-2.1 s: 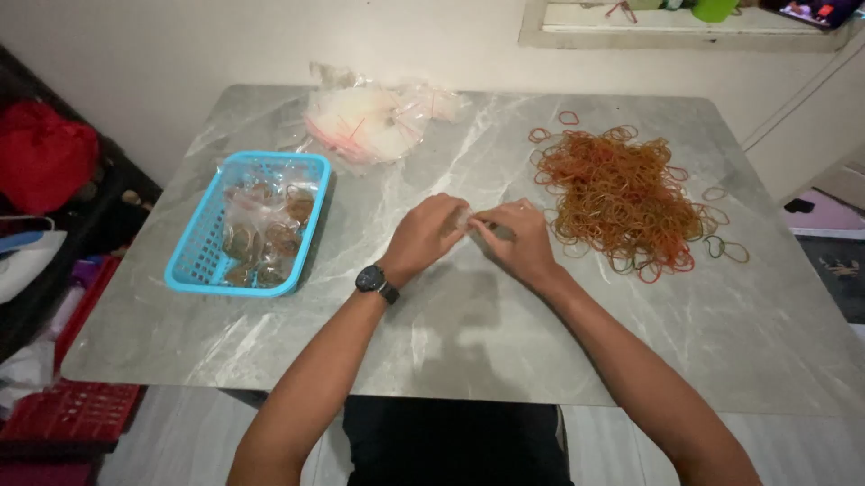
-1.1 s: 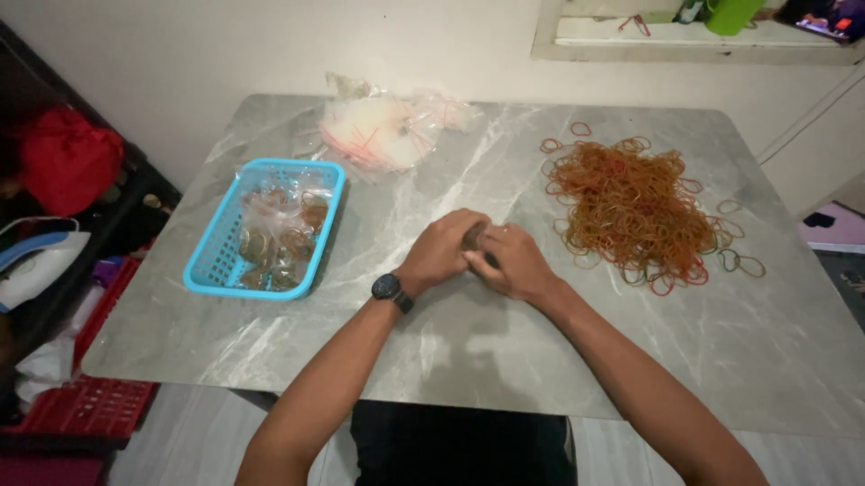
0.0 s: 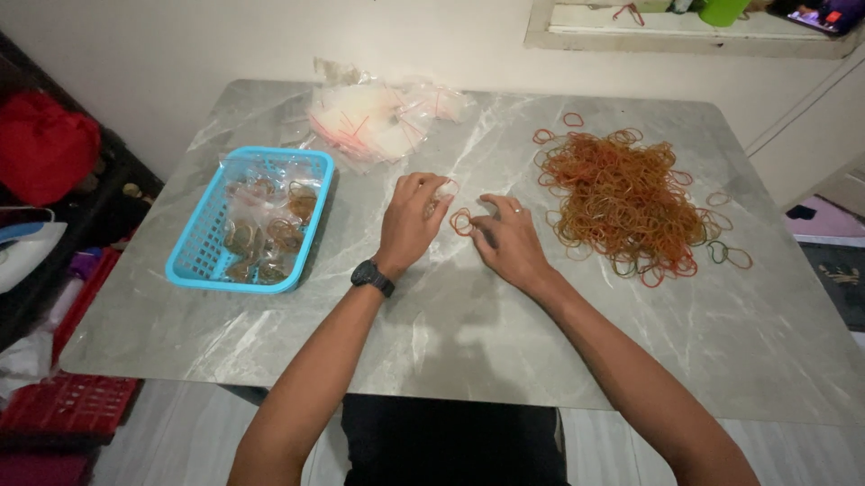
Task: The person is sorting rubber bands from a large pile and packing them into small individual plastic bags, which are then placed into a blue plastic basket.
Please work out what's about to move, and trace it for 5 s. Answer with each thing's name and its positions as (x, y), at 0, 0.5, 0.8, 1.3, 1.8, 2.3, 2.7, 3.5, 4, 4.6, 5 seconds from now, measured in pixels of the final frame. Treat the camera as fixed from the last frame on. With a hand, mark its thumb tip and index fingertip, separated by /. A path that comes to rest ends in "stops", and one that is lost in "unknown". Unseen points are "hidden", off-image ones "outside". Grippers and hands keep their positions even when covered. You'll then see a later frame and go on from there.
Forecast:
small clear zip bag: (438, 200) (438, 200) (436, 198) (445, 213) (465, 218) (475, 223) (464, 218) (436, 198) (454, 216) (470, 222) (457, 221)
left hand: (451, 199)/(447, 183) (449, 201)/(446, 184) (441, 201)/(443, 185) (449, 214)/(453, 192) (470, 232)/(477, 208) (474, 235)/(480, 216) (467, 228)/(473, 206) (443, 202)/(442, 188) (454, 226)/(458, 207) (471, 235)/(474, 215) (464, 238)/(464, 214)
right hand: (473, 233)/(471, 225) (474, 229)/(473, 221) (480, 230)/(484, 229) (483, 213)/(485, 212) (473, 224)/(474, 224) (468, 230)/(470, 234) (480, 219)/(470, 211) (473, 230)/(472, 227) (478, 224)/(480, 225) (470, 232)/(464, 232) (467, 230)/(466, 227)

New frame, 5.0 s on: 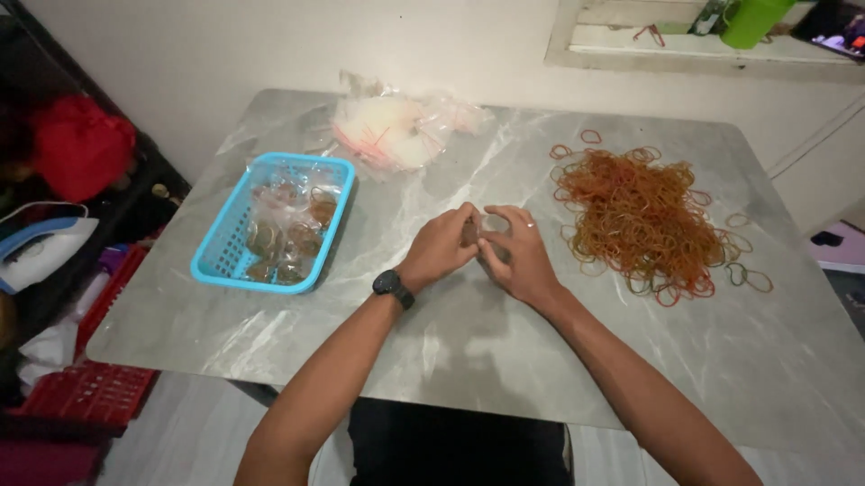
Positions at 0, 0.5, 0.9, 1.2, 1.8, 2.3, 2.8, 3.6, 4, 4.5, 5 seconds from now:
small clear zip bag: (472, 232) (468, 236) (473, 245) (479, 248) (485, 241) (484, 245) (481, 257) (488, 243) stops
left hand: (478, 249)/(479, 225) (482, 234)/(486, 215) (491, 245)/(488, 228) (481, 234)/(485, 225) (483, 233)/(477, 223) (478, 230)/(478, 225) (485, 238)/(488, 237) (480, 223)/(480, 222) (493, 235)/(493, 229) (497, 230)/(496, 226) (489, 227)/(494, 224)
right hand: (481, 241)/(480, 239) (500, 226)/(497, 225) (489, 233)/(490, 234) (489, 231)/(489, 234) (502, 219)/(499, 215) (499, 223)/(496, 224) (487, 234)/(484, 234) (495, 225)/(496, 224) (501, 219)/(497, 220) (487, 232)/(490, 231) (492, 232)/(497, 231)

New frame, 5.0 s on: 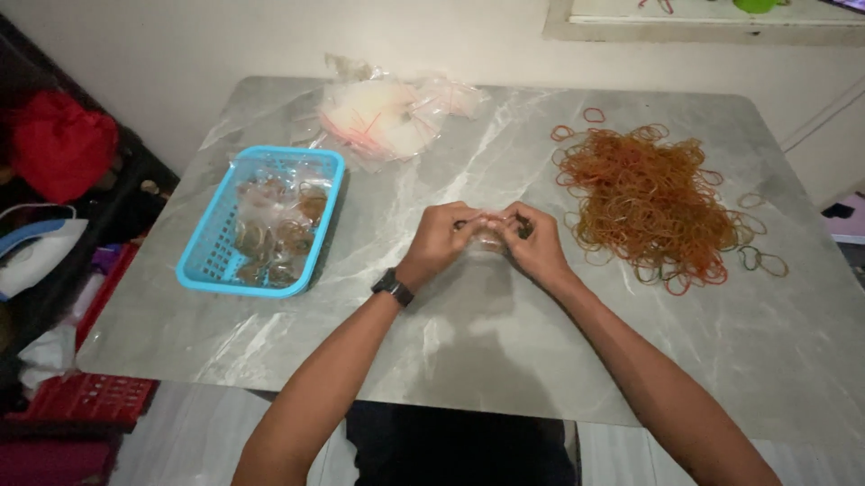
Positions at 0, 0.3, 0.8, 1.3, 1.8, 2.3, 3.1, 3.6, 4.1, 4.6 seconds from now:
small clear zip bag: (488, 235) (486, 233) (442, 175) hidden hidden hidden (311, 200) stops
left hand: (488, 220)/(493, 216) (488, 217)/(488, 209) (433, 167)/(432, 160) (317, 182)/(297, 170) (298, 171)/(298, 178) (334, 161)/(317, 160) (348, 185)/(346, 185) (421, 183)/(413, 169) (455, 213)/(450, 202) (456, 215)/(451, 211)
right hand: (491, 224)/(497, 222) (485, 218)/(490, 214) (491, 212)/(493, 202) (527, 213)/(532, 198) (575, 198)/(580, 193) (522, 211)/(518, 193) (482, 240)/(476, 225) (592, 192)/(602, 185) (544, 199)/(543, 196) (462, 254)/(461, 247)

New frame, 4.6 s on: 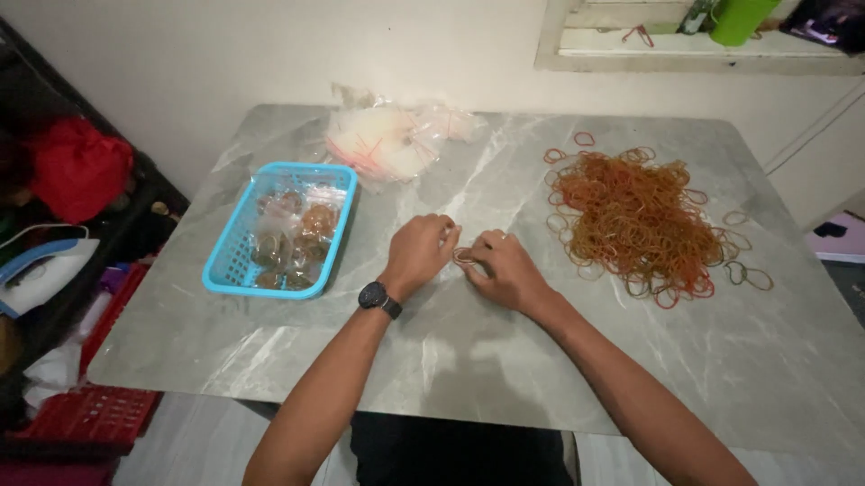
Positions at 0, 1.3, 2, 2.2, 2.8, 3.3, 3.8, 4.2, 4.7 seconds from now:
yellowish rubber band: hidden hidden (481, 236) (479, 238) (473, 252) (471, 255) (471, 255) hidden hidden
red rubber band: hidden hidden (547, 213) (547, 213) (547, 213) (529, 218) (509, 223) (470, 254) (472, 254)
left hand: (457, 230)/(453, 227) (470, 251)/(462, 248) (477, 237)/(476, 235) (468, 233)/(470, 230) (470, 250)/(465, 250) (455, 235)/(454, 237) stops
right hand: (463, 268)/(463, 261) (535, 213)/(536, 215) (486, 241)/(487, 229) (494, 245)/(485, 232) (504, 240)/(506, 229) (542, 222)/(550, 228) (506, 235)/(510, 231) (475, 268)/(479, 263) (514, 240)/(518, 237)

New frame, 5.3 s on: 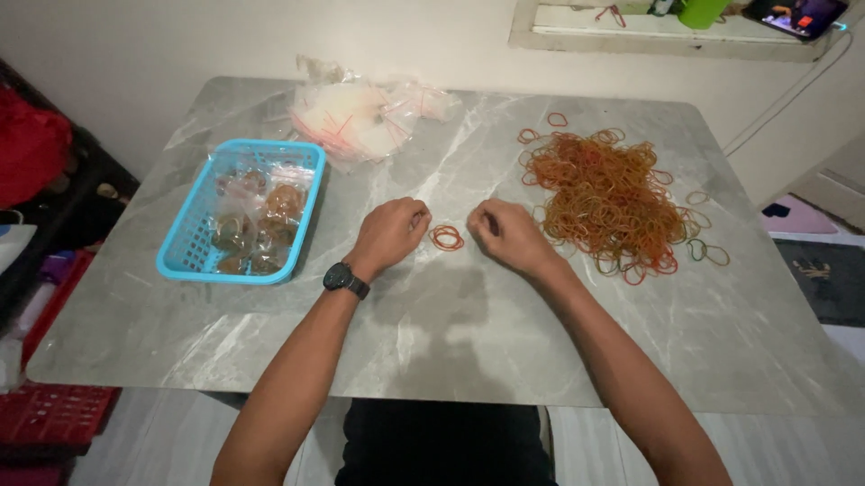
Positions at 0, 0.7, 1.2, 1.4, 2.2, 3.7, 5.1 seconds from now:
green rubber band: (478, 220) (480, 228) (476, 230) (478, 227) (457, 219) hidden hidden
left hand: (426, 218)/(425, 220) (428, 220)/(424, 221) (427, 220)/(424, 221) (427, 220)/(424, 221) (427, 220)/(425, 221) (445, 221)/(435, 224) (443, 223)/(433, 222)
right hand: (474, 228)/(473, 225) (477, 238)/(482, 235) (479, 243)/(486, 237) (483, 239)/(490, 238) (462, 232)/(466, 229) (506, 207)/(506, 193) (564, 169)/(563, 170)

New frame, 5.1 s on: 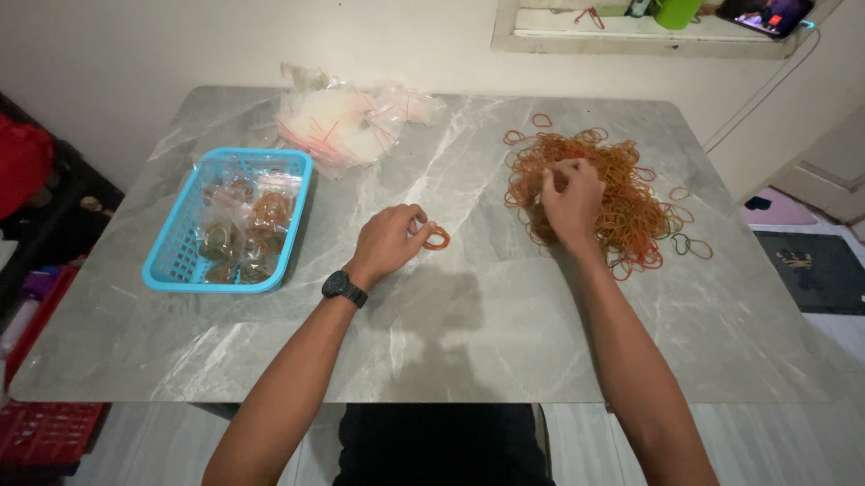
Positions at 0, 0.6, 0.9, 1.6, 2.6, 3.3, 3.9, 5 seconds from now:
orange rubber band: hidden (554, 168) (531, 172) (449, 221) (437, 236) stops
orange rubber band: hidden hidden hidden hidden hidden hidden (571, 174) (437, 241)
right hand: (550, 169)/(549, 171) (553, 160)/(550, 163) (529, 168)/(530, 162) (456, 227)/(457, 205) (446, 244)/(451, 244) (532, 201)/(537, 195) (564, 171)/(565, 173) (437, 264)/(445, 251)

